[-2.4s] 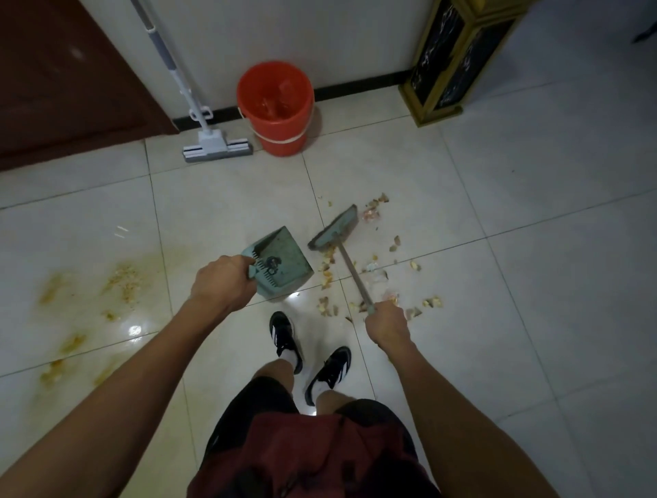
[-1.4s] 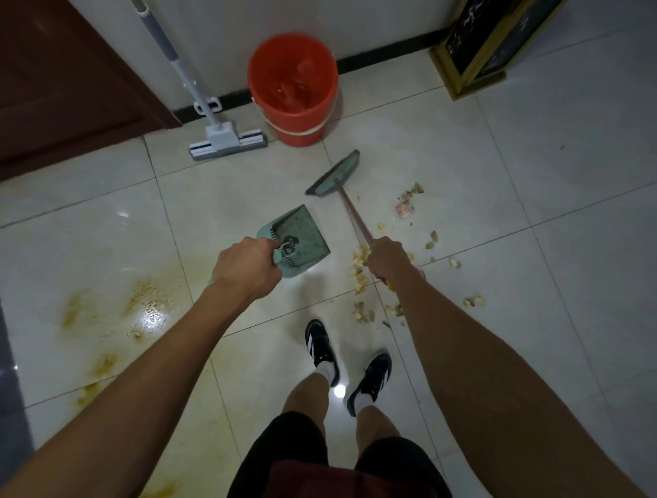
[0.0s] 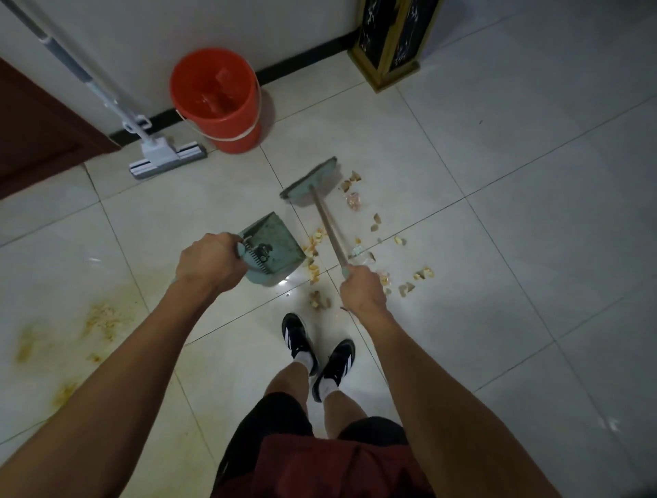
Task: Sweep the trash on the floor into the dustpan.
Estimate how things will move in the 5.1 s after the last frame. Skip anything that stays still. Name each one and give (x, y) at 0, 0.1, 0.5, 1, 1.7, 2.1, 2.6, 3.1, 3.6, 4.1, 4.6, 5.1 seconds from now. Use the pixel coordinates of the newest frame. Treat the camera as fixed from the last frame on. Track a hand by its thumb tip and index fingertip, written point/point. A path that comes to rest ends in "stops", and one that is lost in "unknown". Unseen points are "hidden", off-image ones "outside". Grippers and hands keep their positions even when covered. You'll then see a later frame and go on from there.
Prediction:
green dustpan: (271, 249) (266, 236) (256, 201) (270, 204) (359, 296) (396, 379) (414, 418) (400, 384) (448, 388) (499, 425) (481, 427) (459, 409)
green broom with yellow handle tip: (317, 201) (320, 187) (329, 172) (335, 196) (396, 257) (430, 308) (401, 312) (364, 279) (421, 307) (474, 340) (410, 334) (369, 331)
pile of peel and wrapper scraps: (357, 249) (357, 249) (357, 249) (351, 221) (420, 273) (436, 315) (439, 319) (399, 294) (447, 300) (496, 338) (456, 331) (456, 331)
left hand: (237, 257)/(242, 249) (232, 247)/(239, 238) (225, 223)/(234, 215) (240, 230)/(248, 221) (343, 341)/(338, 322) (400, 439)/(382, 410) (430, 484)/(411, 457) (432, 442)/(421, 426) (478, 447)/(463, 429) (524, 473)/(500, 453) (522, 479)/(491, 458) (506, 455)/(489, 442)
right hand: (353, 282)/(348, 267) (352, 261)/(347, 249) (346, 228)/(346, 218) (341, 264)/(343, 263) (421, 321)/(418, 314) (462, 339)/(455, 334) (457, 334)/(444, 329) (417, 292)/(406, 285) (485, 321)/(472, 313) (534, 343)/(524, 341) (477, 323)/(461, 326) (427, 310)/(414, 307)

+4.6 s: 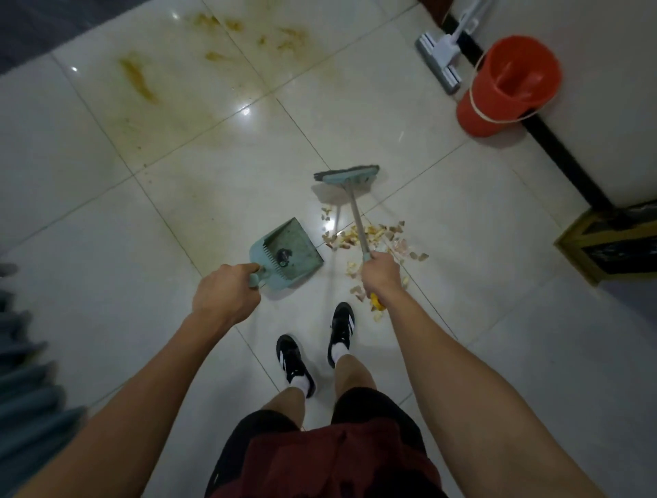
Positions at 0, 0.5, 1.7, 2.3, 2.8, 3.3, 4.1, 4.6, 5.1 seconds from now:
green dustpan: (286, 255) (296, 242) (318, 361) (361, 305) (384, 332) (397, 400) (391, 338) (427, 384) (462, 475)
green broom with yellow handle tip: (353, 201) (346, 177) (373, 283) (398, 206) (407, 257) (424, 319) (388, 254) (431, 310) (441, 372)
pile of peel and wrapper scraps: (372, 239) (372, 239) (395, 295) (407, 264) (407, 264) (431, 312) (421, 271) (455, 302) (471, 348)
left hand: (250, 287)/(259, 270) (265, 280)/(271, 272) (289, 401)/(294, 379) (337, 349)/(340, 337) (361, 367)/(361, 355) (381, 443)/(373, 418) (378, 384)/(372, 367) (416, 432)/(407, 412) outside
right hand: (372, 265)/(364, 259) (372, 230)/(370, 223) (418, 351)/(408, 343) (429, 251)/(419, 243) (428, 308)/(426, 303) (475, 379)/(461, 366) (442, 295)/(434, 290) (496, 350)/(478, 340) (528, 383)/(502, 369)

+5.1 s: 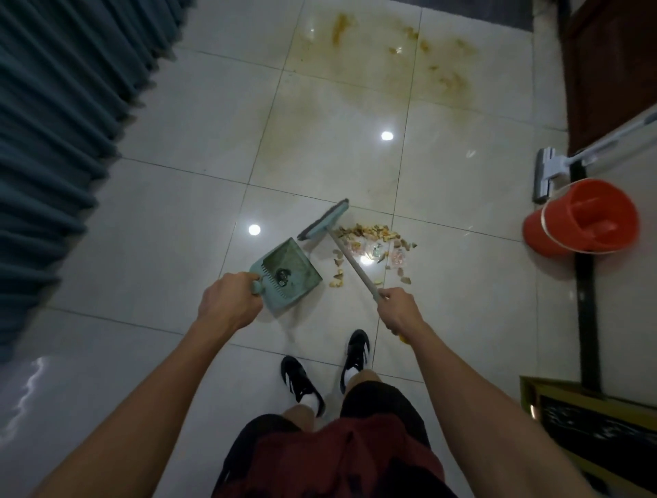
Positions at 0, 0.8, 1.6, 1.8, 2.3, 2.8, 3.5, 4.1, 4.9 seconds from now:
green dustpan: (286, 274) (353, 286) (361, 361) (379, 349) (441, 291) (456, 274) (406, 279) (394, 266) (395, 249)
green broom with yellow handle tip: (338, 241) (400, 246) (380, 302) (390, 292) (446, 245) (460, 219) (430, 245) (440, 230) (466, 235)
pile of peel and wrapper scraps: (372, 245) (412, 240) (402, 253) (402, 253) (427, 233) (445, 229) (432, 238) (428, 244) (444, 233)
left hand: (253, 293)/(262, 280) (330, 305)/(329, 291) (339, 389)/(339, 373) (361, 375)/(359, 359) (427, 311)/(421, 302) (444, 291)/(436, 283) (386, 296)/(386, 283) (373, 278)/(372, 269) (366, 248)/(366, 245)
right hand: (385, 302)/(378, 290) (453, 287)/(443, 288) (450, 315)/(438, 315) (458, 299)/(449, 300) (511, 240)/(501, 238) (515, 227)/(508, 228) (483, 286)/(472, 286) (478, 308)/(475, 307) (498, 293)/(496, 289)

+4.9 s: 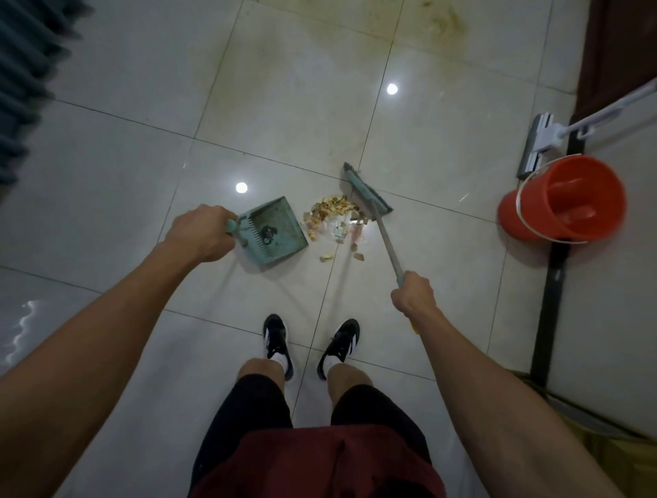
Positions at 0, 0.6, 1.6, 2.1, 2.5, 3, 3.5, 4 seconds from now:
green dustpan: (272, 233) (237, 219) (219, 238) (205, 241) (200, 237) (205, 236) (230, 252) (241, 258)
green broom with yellow handle tip: (379, 220) (304, 222) (253, 241) (253, 208) (248, 197) (276, 229) (311, 254) (353, 244)
pile of peel and wrapper scraps: (337, 218) (280, 214) (216, 230) (200, 234) (197, 229) (204, 228) (232, 245) (245, 254)
left hand: (229, 231)/(236, 226) (201, 216)/(213, 207) (187, 238)/(196, 230) (162, 239)/(170, 238) (143, 237)/(156, 230) (157, 232)/(169, 230) (183, 237)/(191, 232) (199, 235)/(202, 233)
right hand: (401, 291)/(404, 285) (318, 299)/(322, 294) (297, 338)/(297, 321) (295, 297)/(294, 279) (270, 262)/(284, 251) (291, 309)/(303, 296) (331, 329)/(333, 316) (355, 331)/(357, 325)

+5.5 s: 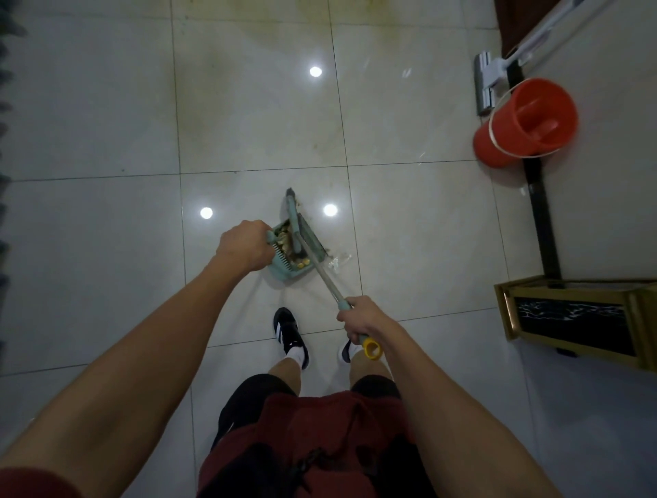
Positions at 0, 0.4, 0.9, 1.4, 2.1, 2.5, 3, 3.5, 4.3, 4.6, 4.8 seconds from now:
green dustpan: (293, 252) (280, 254) (256, 257) (254, 256) (292, 278) (292, 269) (281, 244) (263, 247) (248, 266) (245, 260) (242, 259)
green broom with yellow handle tip: (306, 246) (317, 243) (313, 218) (312, 226) (356, 275) (384, 256) (347, 271) (289, 245) (309, 247) (287, 256) (271, 264)
pile of peel and wrapper scraps: (291, 247) (280, 247) (257, 253) (256, 252) (296, 274) (295, 266) (283, 240) (264, 244) (248, 263) (247, 257) (244, 256)
left hand: (267, 247)/(269, 241) (249, 252)/(251, 248) (222, 260)/(226, 253) (215, 264)/(226, 252) (255, 280)/(264, 264) (252, 257)/(262, 248) (246, 228)/(256, 223) (234, 233)/(240, 228) (195, 252)/(201, 246) (201, 249)/(212, 243) (210, 247)/(222, 239)
right hand: (346, 319)/(339, 315) (365, 307)/(360, 306) (345, 279)/(341, 280) (337, 284)/(335, 275) (380, 352)/(378, 335) (390, 355)/(390, 331) (341, 352)/(342, 343) (309, 335)/(314, 312) (339, 334)/(337, 320) (304, 342)/(307, 330) (297, 347)/(296, 331)

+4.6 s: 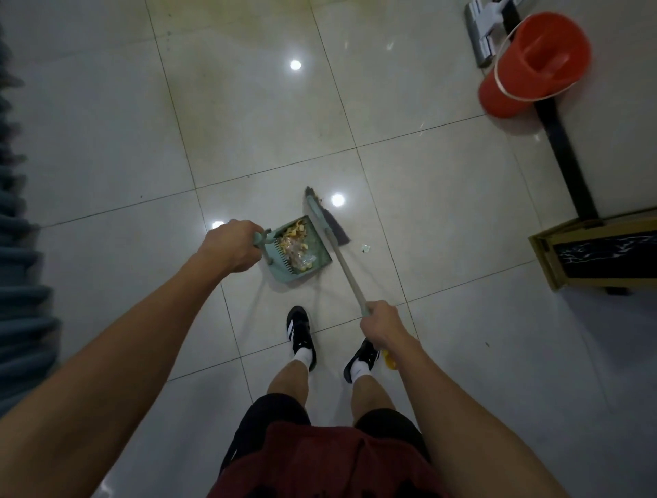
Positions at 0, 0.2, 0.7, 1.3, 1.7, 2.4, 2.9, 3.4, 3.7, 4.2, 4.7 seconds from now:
green dustpan: (297, 251) (294, 249) (320, 250) (352, 262) (344, 268) (329, 270) (323, 266) (328, 261) (325, 262) (313, 267) (308, 263)
green broom with yellow handle tip: (333, 240) (319, 250) (399, 244) (392, 267) (371, 260) (371, 268) (382, 261) (381, 261) (352, 258) (377, 251) (347, 268)
pile of peel and wrapper scraps: (298, 247) (295, 246) (320, 248) (352, 259) (345, 265) (327, 266) (321, 263) (325, 256) (324, 258) (313, 264) (309, 259)
left hand: (253, 247)/(261, 240) (262, 243)/(270, 234) (292, 238)/(297, 229) (330, 243)/(334, 234) (319, 248)/(322, 238) (298, 260)/(304, 251) (291, 265)/(298, 252) (297, 268)/(304, 254) (295, 265)/(301, 249) (277, 271)/(280, 257) (275, 273)/(282, 261)
right hand: (369, 321)/(367, 310) (364, 326)/(358, 312) (417, 339)/(413, 331) (405, 346)/(402, 340) (414, 344)/(408, 331) (408, 346)/(401, 339) (427, 346)/(419, 334) (417, 350)/(410, 339) (414, 350)/(404, 331) (423, 347)/(416, 333) (397, 348)/(388, 334)

